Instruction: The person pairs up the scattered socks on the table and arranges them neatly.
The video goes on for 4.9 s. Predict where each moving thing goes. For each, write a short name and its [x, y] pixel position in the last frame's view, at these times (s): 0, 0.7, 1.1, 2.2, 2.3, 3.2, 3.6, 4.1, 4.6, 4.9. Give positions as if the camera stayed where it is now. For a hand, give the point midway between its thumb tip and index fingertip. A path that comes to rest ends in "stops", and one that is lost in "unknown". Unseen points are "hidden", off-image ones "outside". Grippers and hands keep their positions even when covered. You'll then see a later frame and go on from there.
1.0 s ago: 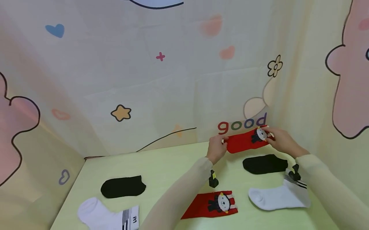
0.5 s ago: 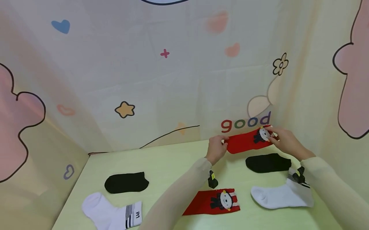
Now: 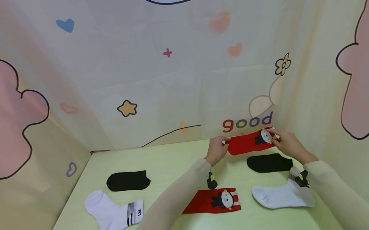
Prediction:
red sock with cartoon character: [250, 142] [248, 144] [246, 146] [240, 151] [239, 152] [230, 159] [225, 162] [219, 167] [212, 172] [209, 176]
left hand: [229, 140] [226, 141] [224, 144] [216, 148] [215, 149] [206, 154] [201, 157] [194, 162] [187, 167] [183, 170]
right hand: [265, 135] [265, 138] [263, 139] [259, 144] [259, 145] [252, 151] [248, 155] [242, 160] [236, 166] [233, 169]

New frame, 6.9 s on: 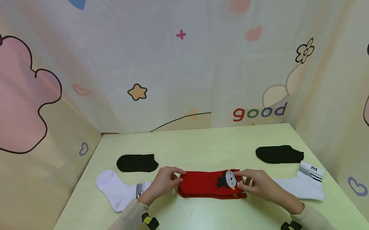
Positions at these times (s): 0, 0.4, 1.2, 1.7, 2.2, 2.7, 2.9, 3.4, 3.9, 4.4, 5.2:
left hand: [187, 173] [187, 174] [187, 176] [187, 176] [187, 176] [187, 176] [187, 175] [195, 176] [199, 185] [198, 188] [196, 189]
right hand: [234, 176] [234, 177] [234, 179] [234, 179] [234, 179] [234, 179] [234, 179] [228, 179] [225, 186] [227, 188] [227, 188]

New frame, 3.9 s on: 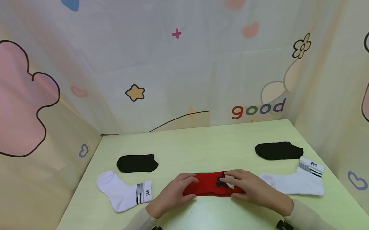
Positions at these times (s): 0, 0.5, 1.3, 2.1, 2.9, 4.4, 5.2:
red sock with cartoon character: [210, 183] [210, 183] [210, 183] [208, 172] [206, 160] [202, 143] [200, 139]
red sock with cartoon character: [210, 195] [211, 195] [211, 195] [209, 183] [207, 169] [203, 151] [201, 146]
left hand: [198, 183] [198, 187] [196, 187] [194, 177] [194, 165] [192, 151] [192, 147]
right hand: [225, 184] [226, 186] [227, 186] [224, 173] [222, 161] [217, 147] [215, 142]

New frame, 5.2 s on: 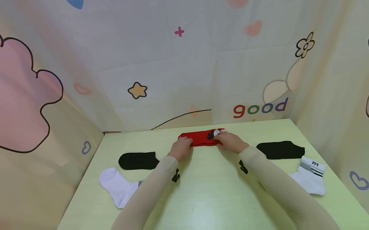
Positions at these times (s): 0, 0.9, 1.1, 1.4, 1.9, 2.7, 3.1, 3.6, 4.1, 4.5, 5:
left hand: [193, 145] [193, 142] [193, 141] [192, 141] [193, 140] [194, 142] [195, 141] [194, 141] [186, 140] [178, 140] [169, 142]
right hand: [216, 141] [214, 138] [214, 138] [214, 138] [215, 138] [214, 137] [213, 136] [209, 136] [203, 137] [197, 138] [188, 140]

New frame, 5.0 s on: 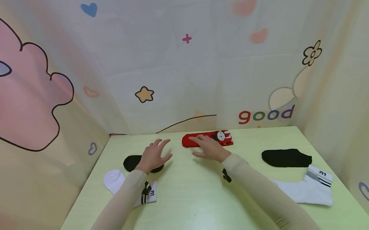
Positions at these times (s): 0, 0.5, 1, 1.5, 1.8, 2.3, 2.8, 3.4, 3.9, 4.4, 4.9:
left hand: [174, 145] [164, 147] [155, 149] [147, 150] [143, 152] [137, 154] stops
right hand: [193, 144] [186, 147] [177, 149] [170, 150] [166, 152] [163, 155] [160, 157] [160, 159] [159, 158] stops

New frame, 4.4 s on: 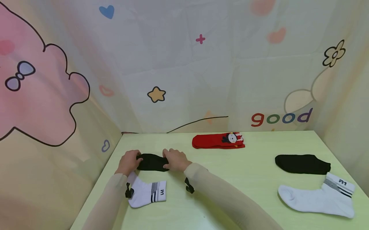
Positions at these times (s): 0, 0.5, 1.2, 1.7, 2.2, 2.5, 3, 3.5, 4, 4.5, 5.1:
black ankle sock: [152, 162] [153, 163] [155, 163] [156, 162] [157, 160] [159, 159] [163, 159] [167, 158] [171, 157] [178, 158] [188, 162]
left hand: [147, 155] [145, 154] [144, 150] [145, 149] [146, 148] [148, 146] [151, 145] [155, 144] [159, 144] [164, 145] [173, 149]
right hand: [168, 159] [169, 157] [169, 153] [170, 151] [171, 150] [173, 149] [176, 147] [180, 147] [184, 149] [192, 150] [203, 156]

